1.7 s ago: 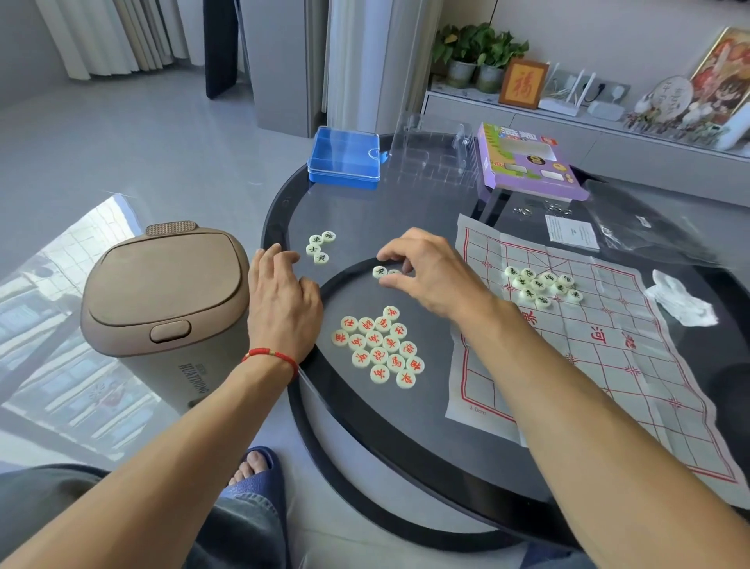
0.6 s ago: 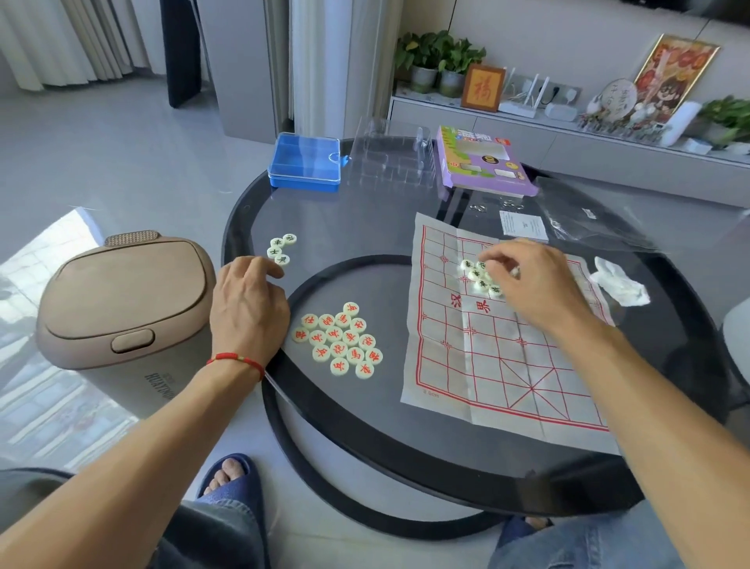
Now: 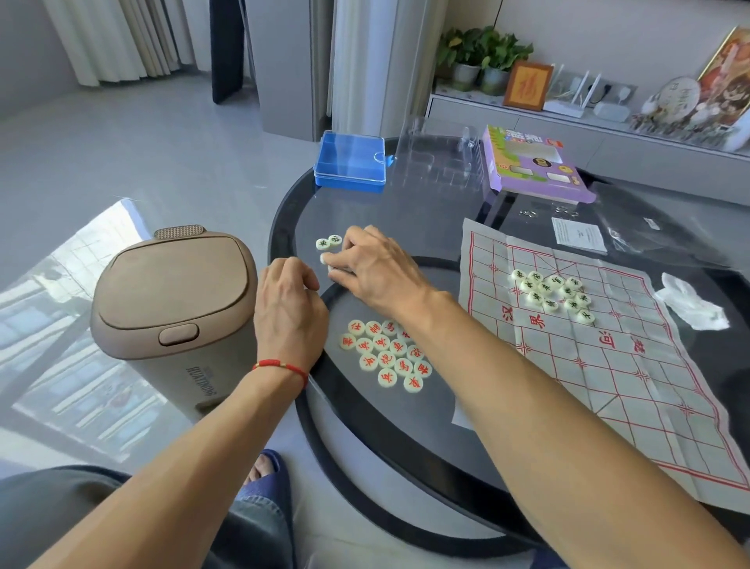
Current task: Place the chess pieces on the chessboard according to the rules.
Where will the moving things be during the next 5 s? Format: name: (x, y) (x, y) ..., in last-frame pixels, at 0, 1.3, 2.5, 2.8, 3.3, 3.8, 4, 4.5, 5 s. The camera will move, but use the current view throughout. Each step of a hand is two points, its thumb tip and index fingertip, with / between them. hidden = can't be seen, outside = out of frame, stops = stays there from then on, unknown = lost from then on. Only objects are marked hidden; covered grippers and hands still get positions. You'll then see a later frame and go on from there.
paper chessboard with red grid: (592, 346) (592, 346) (592, 346) (592, 346) (592, 346) (592, 346) (585, 332) (555, 324) (541, 322)
black-marked chess piece: (326, 258) (507, 283) stops
left hand: (295, 292)/(310, 286) (297, 291)/(312, 287) (306, 281)/(320, 276) (370, 278)/(350, 267) (404, 270)/(384, 266) (445, 352)/(444, 304) (438, 315)/(436, 276) (428, 289)/(418, 252) (385, 262)/(379, 242)
right hand: (330, 268)/(328, 261) (380, 249)/(372, 241) (556, 260)/(543, 248) (575, 350)/(618, 292) (559, 348)/(581, 282) (529, 355)/(524, 295) (528, 362)/(537, 302) (496, 372)/(509, 312) (424, 302)/(422, 278)

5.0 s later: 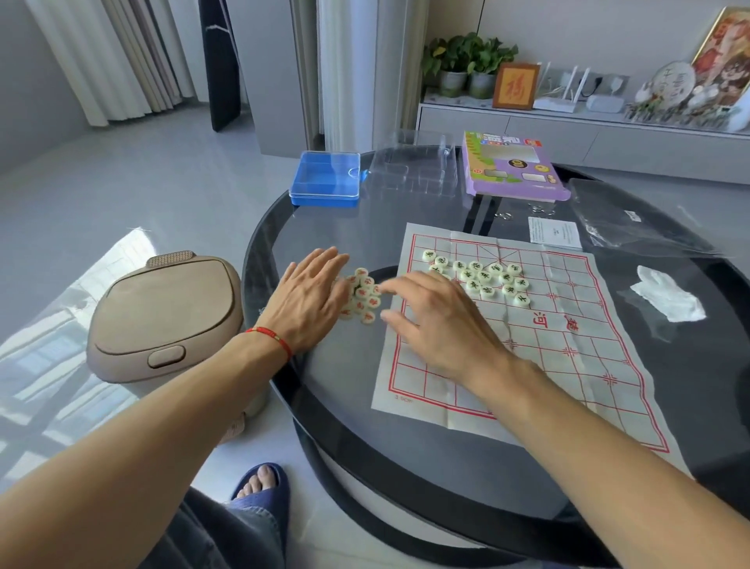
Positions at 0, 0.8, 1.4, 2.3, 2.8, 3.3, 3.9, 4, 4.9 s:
red-marked chess piece: hidden hidden hidden (477, 338) hidden hidden (497, 366) stops
red-marked chess piece: (363, 327) (363, 327) (363, 327) (363, 327) (363, 327) (364, 273) (521, 354) stops
red-marked chess piece: (369, 344) (369, 344) (369, 344) (369, 344) (369, 344) (365, 280) hidden hidden (538, 365)
red-marked chess piece: (358, 328) (358, 328) (358, 328) (358, 328) (358, 328) (358, 328) (358, 328) (358, 328) (345, 341)
red-marked chess piece: (361, 317) (361, 317) (361, 317) (361, 317) (361, 317) (361, 317) (361, 317) (361, 317) (357, 332)
left hand: (347, 275)/(347, 255) (350, 275)/(347, 257) (349, 273)/(347, 260) (340, 266)/(345, 263) (300, 267)/(303, 261) (293, 266)/(301, 263) (298, 268)/(302, 261) stops
right hand: (384, 311)/(383, 289) (366, 310)/(370, 290) (368, 304)/(356, 284) (478, 348)/(477, 337) (378, 300)/(373, 281) (365, 277)/(364, 272) (521, 357)/(528, 349) (506, 335)/(511, 330) (338, 339)/(341, 324)

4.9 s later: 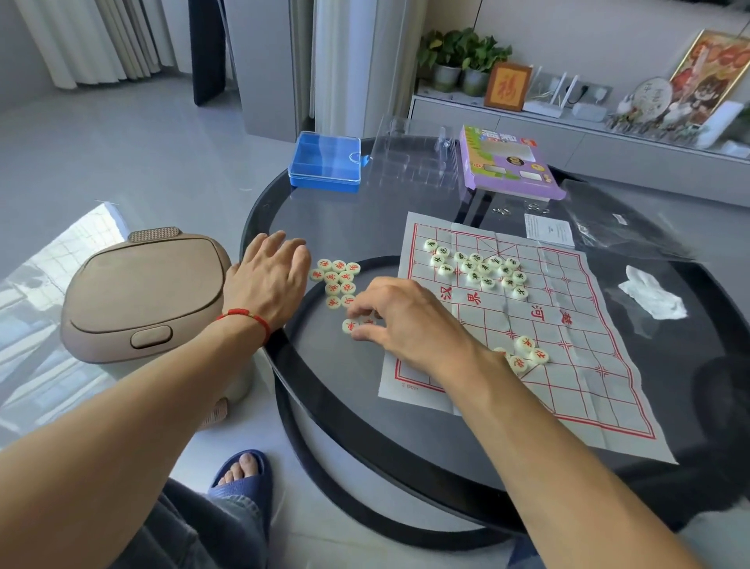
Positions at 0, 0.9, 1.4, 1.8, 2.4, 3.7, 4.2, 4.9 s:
red-marked chess piece: (349, 326) (433, 329) (480, 330) stops
red-marked chess piece: (361, 318) (448, 330) (498, 337) stops
red-marked chess piece: (348, 301) (348, 301) (352, 302) (361, 312) hidden hidden hidden hidden
red-marked chess piece: (332, 303) (332, 303) (355, 316) (325, 326) (322, 325) (454, 347) stops
red-marked chess piece: (333, 302) (333, 302) (333, 302) (333, 302) hidden (327, 291) (371, 304) hidden
right hand: (344, 324)/(347, 309) (397, 318)/(389, 294) (359, 314)/(356, 301) (354, 317)/(350, 308) (323, 330)/(310, 305) (314, 285)/(343, 270) (369, 300)/(385, 304) (357, 284)/(348, 265)

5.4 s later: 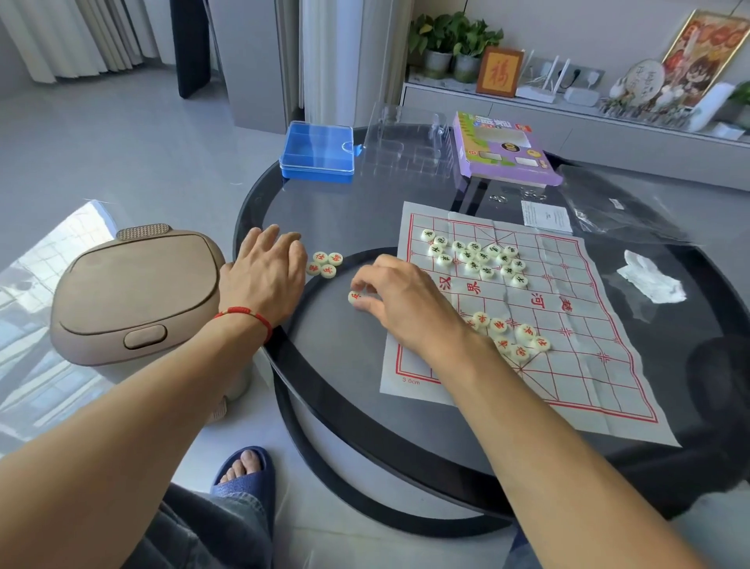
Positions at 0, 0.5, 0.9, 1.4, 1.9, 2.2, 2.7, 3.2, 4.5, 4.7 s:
red-marked chess piece: (355, 297) (552, 321) (548, 323) (542, 325) stops
red-marked chess piece: (328, 271) (328, 271) (328, 271) (329, 269) (345, 281) (462, 315) (516, 351) hidden (499, 367) (499, 367)
red-marked chess piece: (335, 258) (335, 258) (335, 258) (336, 259) hidden hidden hidden hidden (517, 381) (517, 381)
red-marked chess piece: (320, 258) (320, 258) (320, 258) (320, 258) (320, 258) (320, 258) (320, 258) (320, 256) (525, 363) (525, 363)
red-marked chess piece: (313, 269) (313, 269) (313, 269) (313, 269) (313, 269) (313, 269) (313, 269) (313, 263) (542, 373) (542, 373)
left hand: (296, 241)/(296, 233) (295, 241)/(294, 236) (297, 241)/(295, 235) (290, 240)/(296, 234) (291, 239)/(295, 235) (294, 240)/(295, 236) (294, 240)/(296, 238) (282, 235)/(294, 237) (391, 287)/(404, 279) (382, 285)/(401, 278)
right hand: (353, 293)/(356, 285) (549, 324)/(557, 319) (530, 292)/(532, 314) (313, 265)/(339, 244) (344, 274)/(343, 269) (458, 320)/(453, 309) (510, 367)/(509, 353) (313, 268)/(303, 251) (597, 320)/(576, 299) (568, 324)/(548, 298)

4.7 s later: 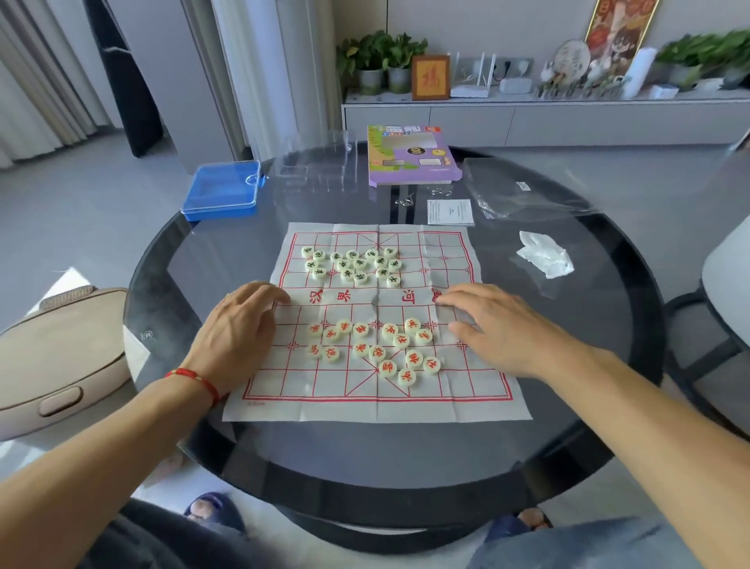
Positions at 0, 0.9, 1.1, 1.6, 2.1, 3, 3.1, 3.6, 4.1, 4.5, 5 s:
black-marked chess piece: (307, 252) (307, 252) (307, 252) (301, 245) (304, 247) (296, 243) (296, 241) (292, 236) (297, 227) stops
black-marked chess piece: (390, 252) (391, 243) (432, 220) (439, 229) (439, 230) hidden hidden hidden hidden hidden hidden
left hand: (269, 310)/(290, 300) (300, 273)/(299, 255) (300, 273)/(297, 258) (304, 245)/(308, 234) (294, 234)/(302, 240) (304, 244)/(297, 235) (299, 241)/(291, 225) (295, 239)/(297, 230) (299, 224)/(296, 217) (295, 225)/(295, 216) (282, 233)/(288, 223)
right hand: (453, 316)/(438, 292) (393, 247)/(393, 242) (438, 221)/(435, 221) (445, 233)/(438, 220) (444, 233)/(441, 226) (401, 216)/(394, 218) (401, 221)/(394, 223) (404, 236)/(388, 240) (397, 237)/(386, 243) (393, 235)/(385, 244) (383, 229)/(380, 231)

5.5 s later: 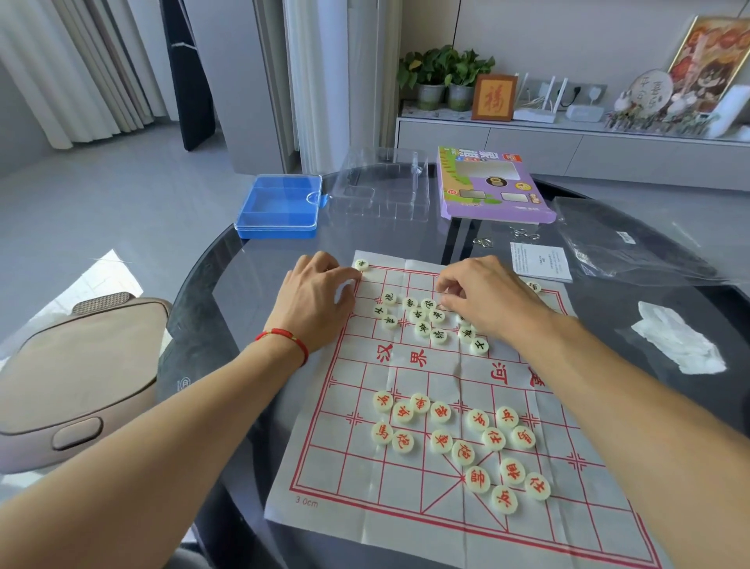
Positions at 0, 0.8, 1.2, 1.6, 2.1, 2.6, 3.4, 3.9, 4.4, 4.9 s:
black-marked chess piece: (380, 311) (380, 311) (380, 311) (380, 311) (380, 311) (380, 311) (380, 311) (380, 311) (378, 309) (414, 254)
black-marked chess piece: (449, 302) (391, 269) (384, 267) (385, 268) (384, 265) (384, 265) hidden hidden (380, 265) (380, 265)
right hand: (444, 296)/(440, 290) (390, 273)/(390, 263) (382, 271)/(384, 261) (391, 263)/(395, 254) (382, 267)/(387, 258) (390, 267)/(383, 260) (383, 293)/(381, 283) (379, 290)/(374, 287) (367, 294)/(393, 291) (416, 263)/(422, 261)

